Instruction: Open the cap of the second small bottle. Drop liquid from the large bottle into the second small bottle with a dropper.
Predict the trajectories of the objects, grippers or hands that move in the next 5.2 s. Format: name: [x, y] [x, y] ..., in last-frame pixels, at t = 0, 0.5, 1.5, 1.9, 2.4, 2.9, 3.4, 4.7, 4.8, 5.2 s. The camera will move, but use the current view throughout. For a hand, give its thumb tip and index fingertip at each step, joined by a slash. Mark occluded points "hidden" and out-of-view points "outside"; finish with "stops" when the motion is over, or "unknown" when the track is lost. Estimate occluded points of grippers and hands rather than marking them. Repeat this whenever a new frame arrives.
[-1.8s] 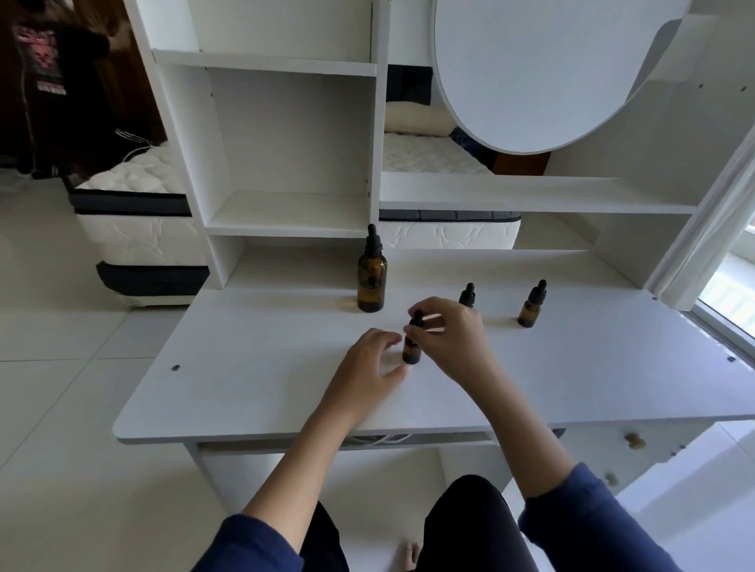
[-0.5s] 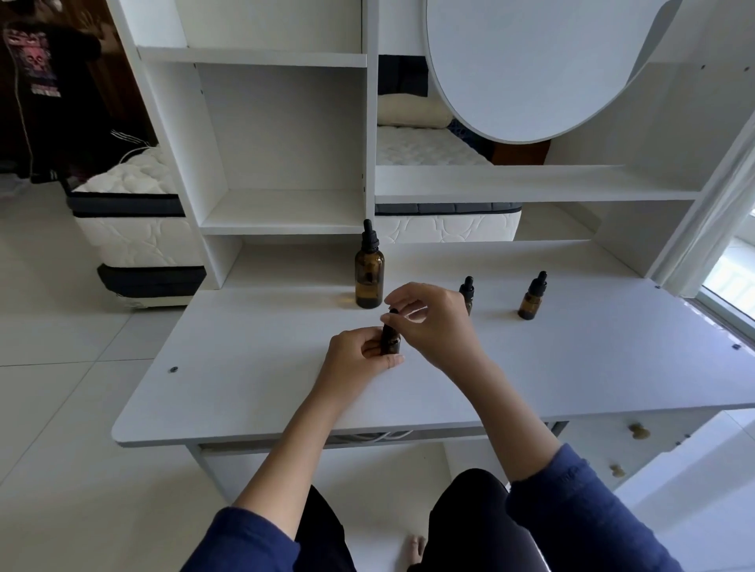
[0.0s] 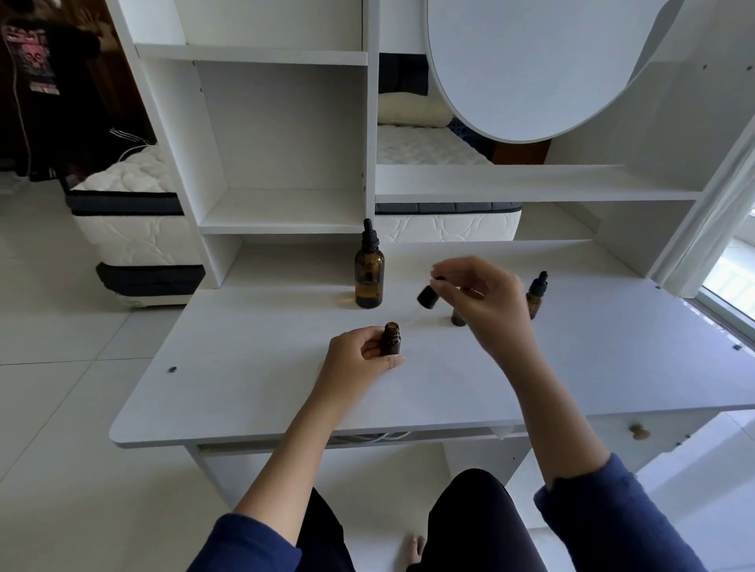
small black dropper cap: [431, 295] [450, 343] [444, 349] stops
large black-capped glass dropper: [369, 236] [369, 236] [369, 236] [367, 239] [369, 239] [380, 182] [414, 221] [397, 182] [394, 167] [378, 181]
right hand: [436, 284]/[436, 272] [459, 340]/[457, 334] [377, 218]/[378, 212] [359, 219]/[364, 220] [360, 223]/[364, 223] [383, 163]/[380, 158] [417, 197]/[416, 194] [399, 160]/[399, 158] [398, 144]/[396, 141] [380, 162]/[376, 158]

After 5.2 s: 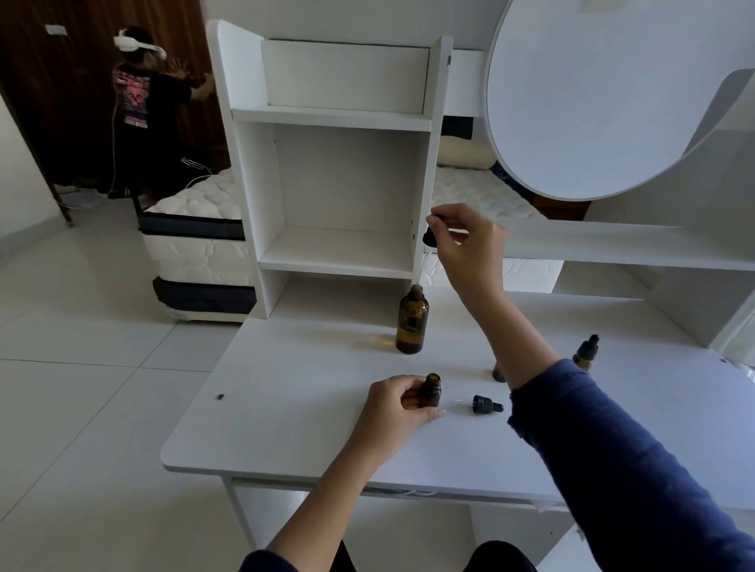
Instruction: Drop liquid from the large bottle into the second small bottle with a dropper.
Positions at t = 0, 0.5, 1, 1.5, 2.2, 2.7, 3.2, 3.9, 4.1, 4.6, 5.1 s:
large black-capped glass dropper: [432, 236] [420, 274] [417, 280] [440, 231] [469, 300] [458, 319] [454, 303] [438, 233] [435, 231] [420, 263] [416, 286]
right hand: [435, 219]/[431, 215] [420, 257]/[418, 255] [416, 264]/[416, 263] [441, 212]/[443, 208] [470, 277]/[469, 274] [456, 296]/[456, 296] [451, 281]/[453, 280] [441, 213]/[442, 213] [438, 209]/[439, 209] [419, 246]/[418, 243] [412, 270]/[414, 270]

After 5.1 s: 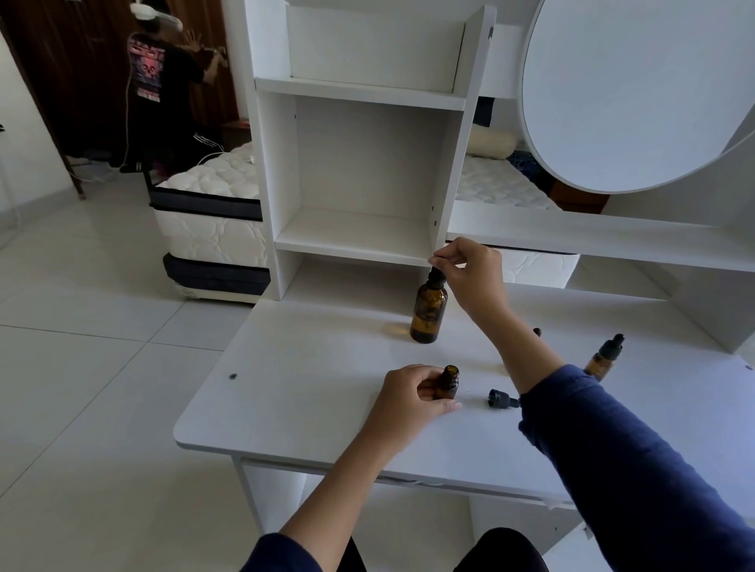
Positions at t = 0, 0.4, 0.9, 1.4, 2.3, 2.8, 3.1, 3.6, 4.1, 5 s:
large black-capped glass dropper: [436, 275] [436, 273] [458, 222] [488, 277] [484, 303] [484, 300] [491, 243] [465, 227] [438, 276] [441, 277]
right hand: [434, 257]/[436, 258] [432, 254]/[433, 253] [459, 202]/[460, 197] [488, 253]/[487, 250] [484, 278]/[482, 280] [484, 275]/[480, 277] [497, 220]/[496, 217] [470, 208]/[470, 205] [437, 262]/[436, 252] [487, 390]/[493, 379]

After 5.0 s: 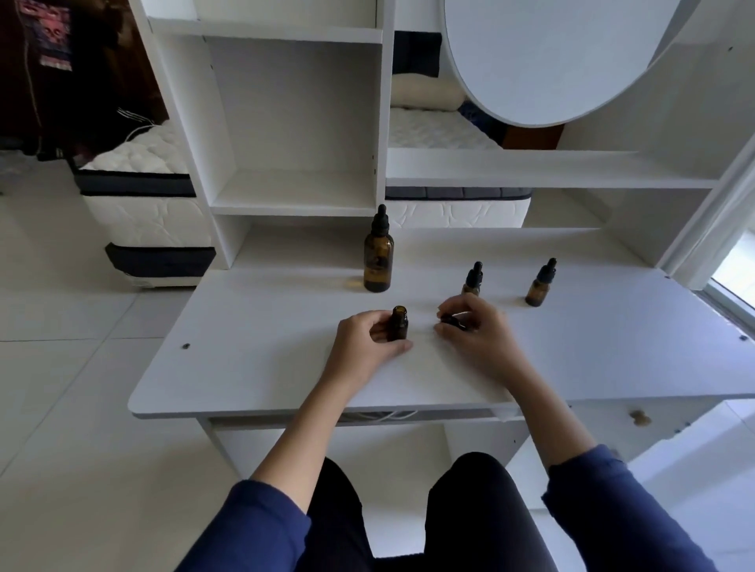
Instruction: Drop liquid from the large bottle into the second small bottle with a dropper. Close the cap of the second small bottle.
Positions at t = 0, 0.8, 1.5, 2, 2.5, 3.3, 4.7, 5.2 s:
small amber glass bottle: [398, 326] [398, 326] [398, 327] [397, 329] [398, 328] [398, 328] [547, 318] [561, 296]
small black dropper cap: [451, 321] [409, 292] [400, 304] [399, 305] [400, 306] [401, 306] [562, 295] [576, 271]
left hand: [411, 343]/[399, 317] [410, 344]/[403, 321] [410, 341]/[408, 322] [409, 341]/[407, 325] [407, 340]/[406, 323] [406, 338]/[408, 324] [390, 324]/[391, 302] [390, 323]/[388, 296]
right hand: [437, 325]/[441, 313] [400, 310]/[392, 292] [383, 301]/[411, 308] [392, 298]/[395, 281] [407, 309]/[402, 290] [399, 310]/[398, 294] [555, 298]/[556, 282] [574, 274]/[572, 263]

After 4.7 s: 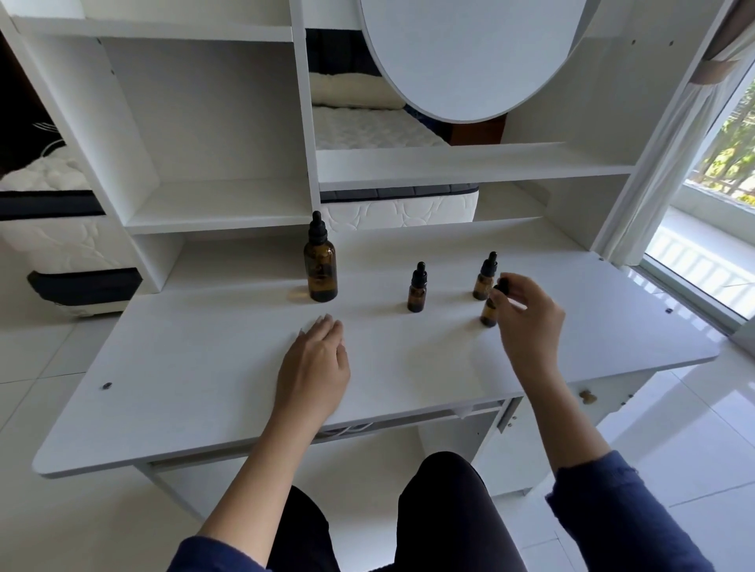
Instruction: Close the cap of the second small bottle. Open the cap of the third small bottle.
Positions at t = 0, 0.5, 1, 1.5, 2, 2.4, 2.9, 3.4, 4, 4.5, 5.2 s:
small amber glass bottle: [491, 313] [503, 289] stops
small black dropper cap: [501, 289] [514, 263] [511, 264] stops
small amber glass bottle: [416, 298] [416, 298] [416, 298] [414, 298] [361, 333] [338, 340] stops
small black dropper cap: [419, 276] [419, 276] [419, 276] [418, 273] [363, 305] [337, 316] [337, 317] [339, 318] [347, 293] [406, 320] [389, 334]
left hand: [337, 334]/[338, 311] [337, 333]/[333, 305] [338, 334]/[335, 306] [341, 336]/[337, 313] [353, 344]/[342, 314] [355, 348]/[351, 333] [354, 348]/[351, 329] [357, 352]/[349, 332] stops
right hand: [497, 292]/[496, 276] [513, 266]/[511, 255] [496, 235]/[499, 216] [413, 274]/[412, 261] [356, 308]/[354, 293] [333, 320]/[336, 311] [344, 323]/[329, 309] [349, 306]/[328, 300] [357, 281]/[347, 277] [418, 318]/[416, 313] [405, 339]/[399, 330]

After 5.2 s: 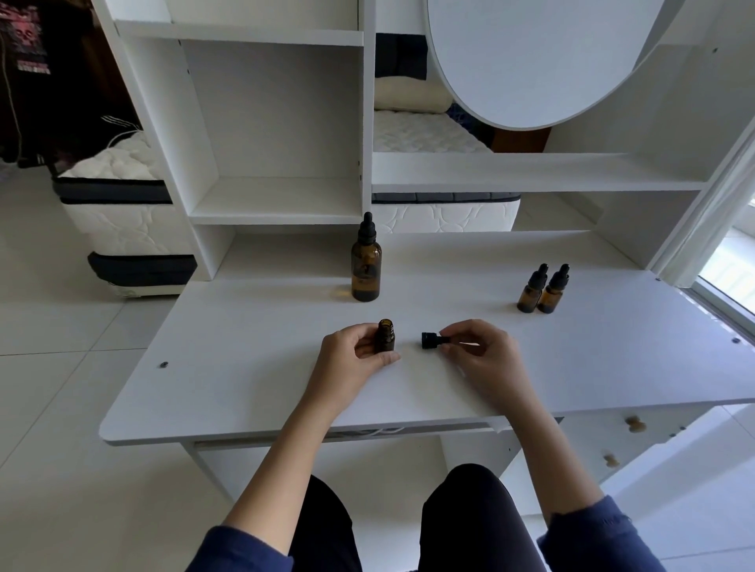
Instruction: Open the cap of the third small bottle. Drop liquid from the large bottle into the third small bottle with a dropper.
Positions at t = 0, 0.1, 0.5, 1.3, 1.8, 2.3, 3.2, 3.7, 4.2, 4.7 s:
large black-capped glass dropper: [367, 229] [367, 229] [367, 229] [364, 234] [367, 229] [371, 197] [403, 219] [402, 245] [401, 256] [395, 176]
right hand: [447, 346]/[443, 336] [447, 346]/[442, 337] [448, 326]/[442, 320] [357, 218]/[361, 216] [362, 214]/[365, 214] [378, 179]/[368, 177] [409, 195]/[399, 194] [408, 222]/[396, 222] [411, 235]/[394, 236] [405, 154]/[395, 150]

